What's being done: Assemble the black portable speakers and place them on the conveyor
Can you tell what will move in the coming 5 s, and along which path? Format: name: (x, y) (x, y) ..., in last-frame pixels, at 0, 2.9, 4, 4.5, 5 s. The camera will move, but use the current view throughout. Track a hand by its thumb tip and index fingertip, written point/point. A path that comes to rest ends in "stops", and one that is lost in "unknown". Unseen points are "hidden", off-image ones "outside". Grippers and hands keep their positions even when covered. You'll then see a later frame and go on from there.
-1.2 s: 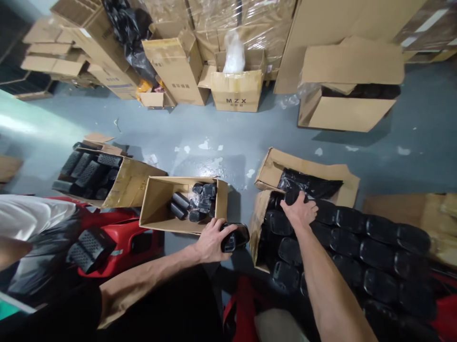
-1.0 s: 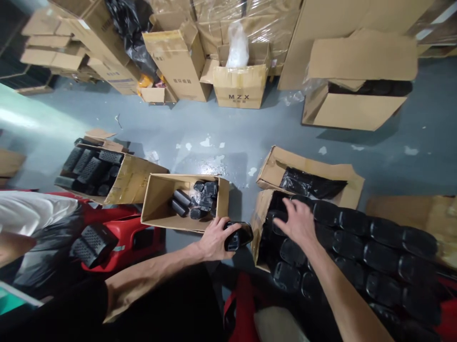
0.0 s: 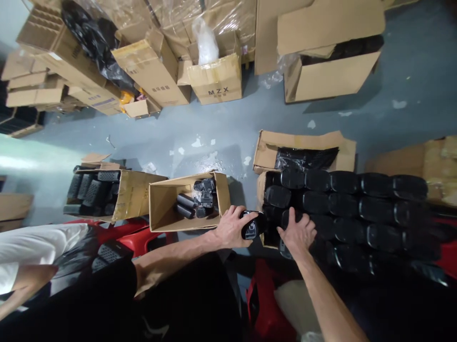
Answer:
black speaker body: (252, 225) outside stops
black speaker body: (291, 219) outside outside outside outside
left hand: (250, 240)/(257, 214) (294, 302)/(299, 300) outside outside outside
right hand: (281, 225)/(292, 210) outside outside outside outside

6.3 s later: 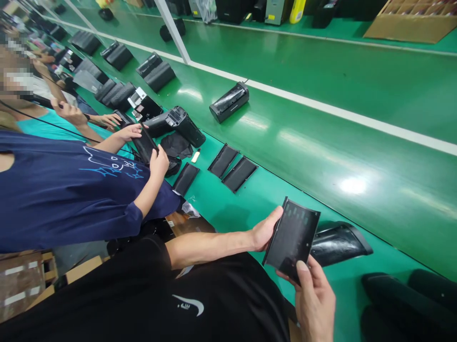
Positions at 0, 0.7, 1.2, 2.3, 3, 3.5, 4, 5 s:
curved black cover panel: (291, 238) (287, 246) (290, 246) (289, 249) (290, 250) (291, 251) (290, 252) (302, 256)
left hand: (281, 215)/(305, 229) (263, 201)/(282, 221) (274, 220)/(274, 227) (267, 231)/(264, 233) (268, 233)/(266, 234) (269, 232)/(267, 235) (269, 233)/(266, 235) (277, 234)/(276, 233)
right hand: (299, 259)/(300, 250) (312, 261)/(312, 255) (314, 258)/(316, 257) (316, 258)/(318, 261) (316, 258)/(319, 262) (319, 260)/(318, 257) (318, 260)/(319, 261) (331, 268)/(332, 267)

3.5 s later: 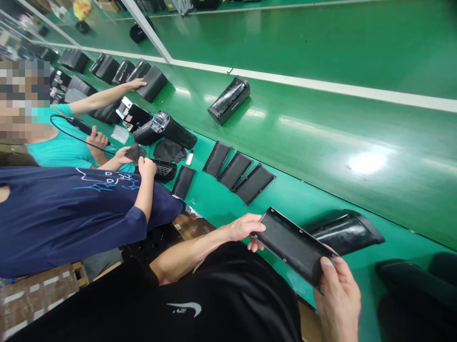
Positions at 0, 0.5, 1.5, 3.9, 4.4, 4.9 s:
black speaker body: (347, 233) (347, 233) (347, 233) (321, 222) (318, 228) (315, 225)
curved black cover panel: (294, 246) (294, 247) (305, 252) (283, 237) (284, 247) (285, 234)
left hand: (267, 231)/(266, 233) (267, 232)/(265, 234) (274, 233)/(275, 231) (267, 212)/(304, 209) (291, 218)/(305, 210) (284, 204)/(289, 197)
right hand: (323, 255)/(324, 250) (322, 255)/(325, 254) (336, 263)/(339, 261) (293, 227)/(331, 202) (300, 230)/(318, 206) (293, 258)/(342, 250)

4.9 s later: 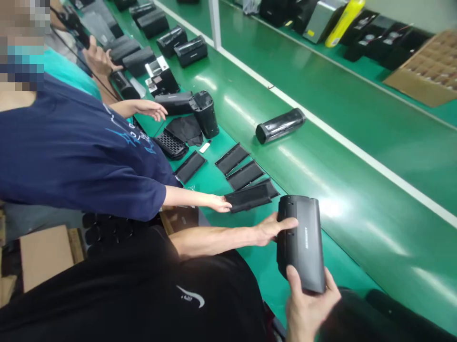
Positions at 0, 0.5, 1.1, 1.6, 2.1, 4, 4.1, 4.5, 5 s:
black speaker body: (303, 242) (299, 279) (283, 277) (279, 287) (275, 285) (300, 254) (303, 249) (353, 196) (379, 206)
curved black cover panel: (283, 242) (280, 283) (268, 280) (264, 297) (262, 296) hidden hidden hidden hidden
left hand: (294, 217)/(292, 213) (290, 250)/(296, 226) (285, 276)/(301, 244) (259, 256)/(269, 231) (253, 263)/(263, 233) (292, 220)/(291, 204) (301, 211)/(298, 200) (332, 172)/(322, 165) (268, 206)/(268, 207)
right hand: (289, 263)/(324, 267) (316, 319)/(327, 301) (275, 307)/(303, 275) (282, 318)/(300, 303) (285, 319)/(305, 299) unknown

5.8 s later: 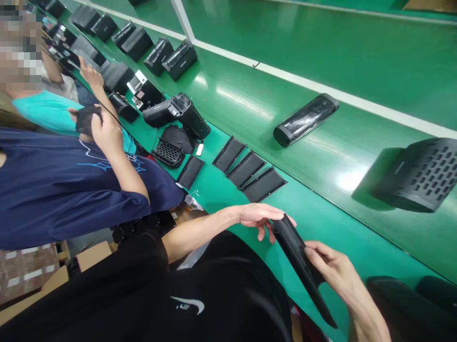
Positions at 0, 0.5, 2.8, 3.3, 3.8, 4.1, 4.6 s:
curved black cover panel: (301, 266) (310, 248) hidden hidden (290, 241) (295, 246) (301, 247)
left hand: (288, 218)/(297, 227) (289, 212)/(296, 217) unknown

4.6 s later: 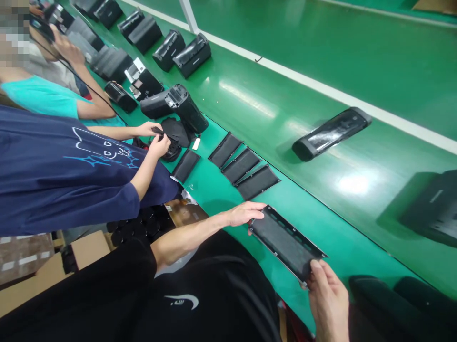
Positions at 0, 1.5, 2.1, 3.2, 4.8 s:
black speaker body: (331, 134) (331, 134) (331, 134) (345, 138) (309, 248)
curved black cover panel: (287, 244) (287, 243) (284, 240) (264, 185) (289, 261)
left hand: (267, 220)/(275, 216) (269, 217)/(269, 219) (271, 214)/(264, 217) (241, 177)/(267, 175) (298, 231)/(310, 231)
right hand: (311, 259)/(313, 261) (310, 258)/(311, 262) (302, 255)/(306, 259) (344, 140)/(353, 141) (299, 264)/(360, 240)

